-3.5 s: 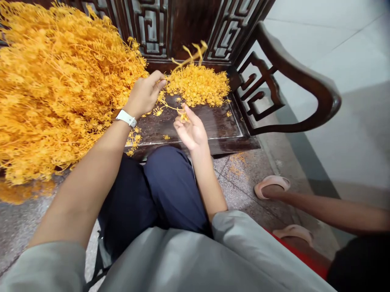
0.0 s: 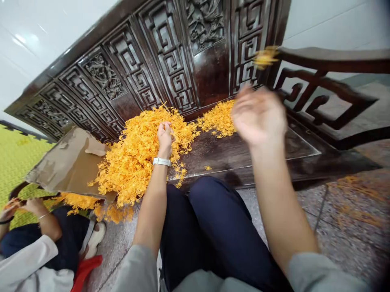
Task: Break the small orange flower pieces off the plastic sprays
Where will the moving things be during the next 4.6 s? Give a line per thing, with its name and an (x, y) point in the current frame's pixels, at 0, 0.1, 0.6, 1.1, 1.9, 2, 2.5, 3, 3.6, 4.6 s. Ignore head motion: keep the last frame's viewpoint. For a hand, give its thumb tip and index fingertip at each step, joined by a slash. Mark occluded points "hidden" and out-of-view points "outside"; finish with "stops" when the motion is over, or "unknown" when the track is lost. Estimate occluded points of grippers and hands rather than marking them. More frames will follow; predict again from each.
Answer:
orange plastic flower spray: (171, 134) (174, 133) (198, 127) (178, 128) (183, 129) (186, 133) (194, 136) (199, 140) (185, 136) (197, 147)
left hand: (170, 120)/(170, 127) (174, 119)/(175, 126) (197, 124)/(195, 128) (176, 120)/(177, 126) (184, 122)/(183, 127) (186, 121)/(186, 128) (186, 123)/(183, 123) (200, 128)/(197, 125) (182, 131)/(180, 128) (197, 130)/(194, 124)
right hand: (225, 108)/(217, 113) (221, 123)/(217, 123) (195, 141)/(203, 151) (234, 106)/(226, 115) (220, 118)/(216, 125) (213, 133)/(210, 134) (222, 143)/(221, 145) (201, 149)/(202, 156) (215, 132)/(217, 140) (199, 158)/(199, 165)

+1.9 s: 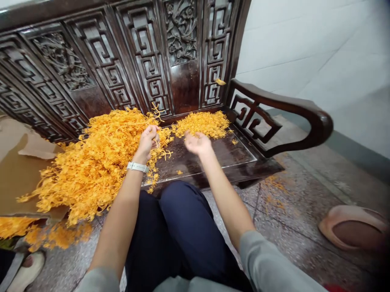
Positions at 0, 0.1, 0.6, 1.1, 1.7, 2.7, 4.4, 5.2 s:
orange plastic flower spray: (158, 135) (162, 139) (169, 143) (174, 146) (160, 142) (172, 153) (160, 147) (170, 142)
left hand: (160, 127)/(158, 133) (162, 127)/(161, 133) (162, 129)/(159, 129) (175, 135)/(172, 132) (158, 136)/(155, 133) (172, 136)/(170, 131) (155, 135)/(152, 134) (168, 132)/(168, 131)
right hand: (193, 128)/(189, 133) (186, 140)/(183, 141) (193, 150)/(192, 152) (175, 156)/(176, 162) (188, 140)/(190, 148) (173, 164)/(173, 171) outside (171, 159)/(174, 156)

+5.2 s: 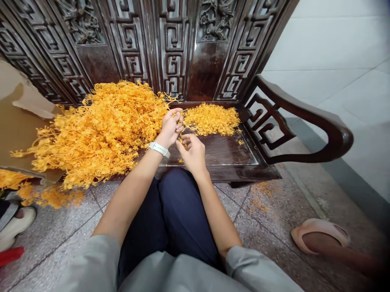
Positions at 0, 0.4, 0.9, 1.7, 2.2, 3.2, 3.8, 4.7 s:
orange plastic flower spray: (180, 123) (174, 128) (172, 132) (174, 132) (171, 131) (156, 129) (165, 119) (160, 130)
left hand: (179, 113)/(180, 111) (174, 111)/(175, 110) (165, 114)/(164, 112) (174, 117)/(171, 113) (168, 113)/(164, 111) (152, 115)/(148, 111) (164, 104)/(166, 105) (152, 109)/(152, 111)
right hand: (177, 142)/(181, 139) (184, 149)/(179, 154) (191, 163)/(190, 162) (179, 154)/(177, 160) (173, 148)/(177, 141) (222, 116)/(223, 127) (181, 143)/(177, 151) (202, 143)/(202, 137)

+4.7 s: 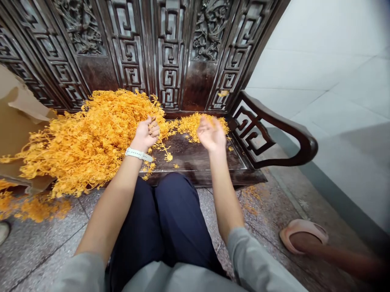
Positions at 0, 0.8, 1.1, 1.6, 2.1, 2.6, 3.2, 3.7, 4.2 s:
orange plastic flower spray: (158, 136) (164, 132) (164, 137) (153, 128) (162, 136) (187, 138) (374, 195) hidden hidden
left hand: (152, 117)/(152, 119) (155, 110)/(159, 118) (154, 118)/(156, 120) (142, 113)/(145, 116) (152, 114)/(157, 119) (190, 129)/(193, 135) (190, 129)/(198, 142) (167, 152)/(163, 150) (149, 162)/(146, 162)
right hand: (197, 150)/(197, 144) (180, 152)/(176, 161) (179, 154)/(172, 155) (183, 156)/(182, 161) (192, 167)/(193, 166) (193, 147)/(185, 150) (283, 175)/(271, 176) (258, 186)/(256, 187) (171, 179)/(173, 181)

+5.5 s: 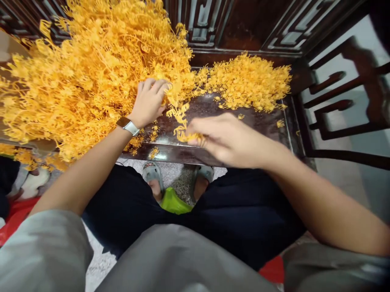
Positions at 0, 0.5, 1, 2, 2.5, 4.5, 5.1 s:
orange plastic flower spray: (185, 128) (267, 96) (355, 95) (233, 147) (198, 147) (196, 156) (195, 155)
left hand: (168, 104)/(170, 87) (164, 95)/(160, 90) (170, 106)/(166, 92) (207, 149)/(195, 143) (189, 147)/(182, 145) (174, 148)/(173, 154) (178, 150)/(173, 155)
right hand: (193, 136)/(198, 143) (266, 99)/(281, 101) outside (281, 153)/(276, 157) (313, 175)/(298, 170) (256, 186)/(277, 187) (241, 171)/(243, 174)

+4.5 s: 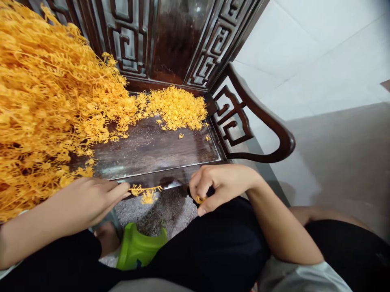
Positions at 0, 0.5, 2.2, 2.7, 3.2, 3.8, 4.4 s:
orange plastic flower spray: (145, 192) (145, 190) (182, 204) (177, 184) (129, 157) (139, 163) (140, 164)
small orange flower piece: hidden hidden (216, 201) (214, 180) (222, 139) hidden hidden
right hand: (198, 220)/(213, 211) (188, 197)/(190, 199) (206, 215)/(208, 204) (203, 178)/(207, 180) (226, 125)/(221, 138) (200, 137)/(205, 139) (197, 179)/(196, 174)

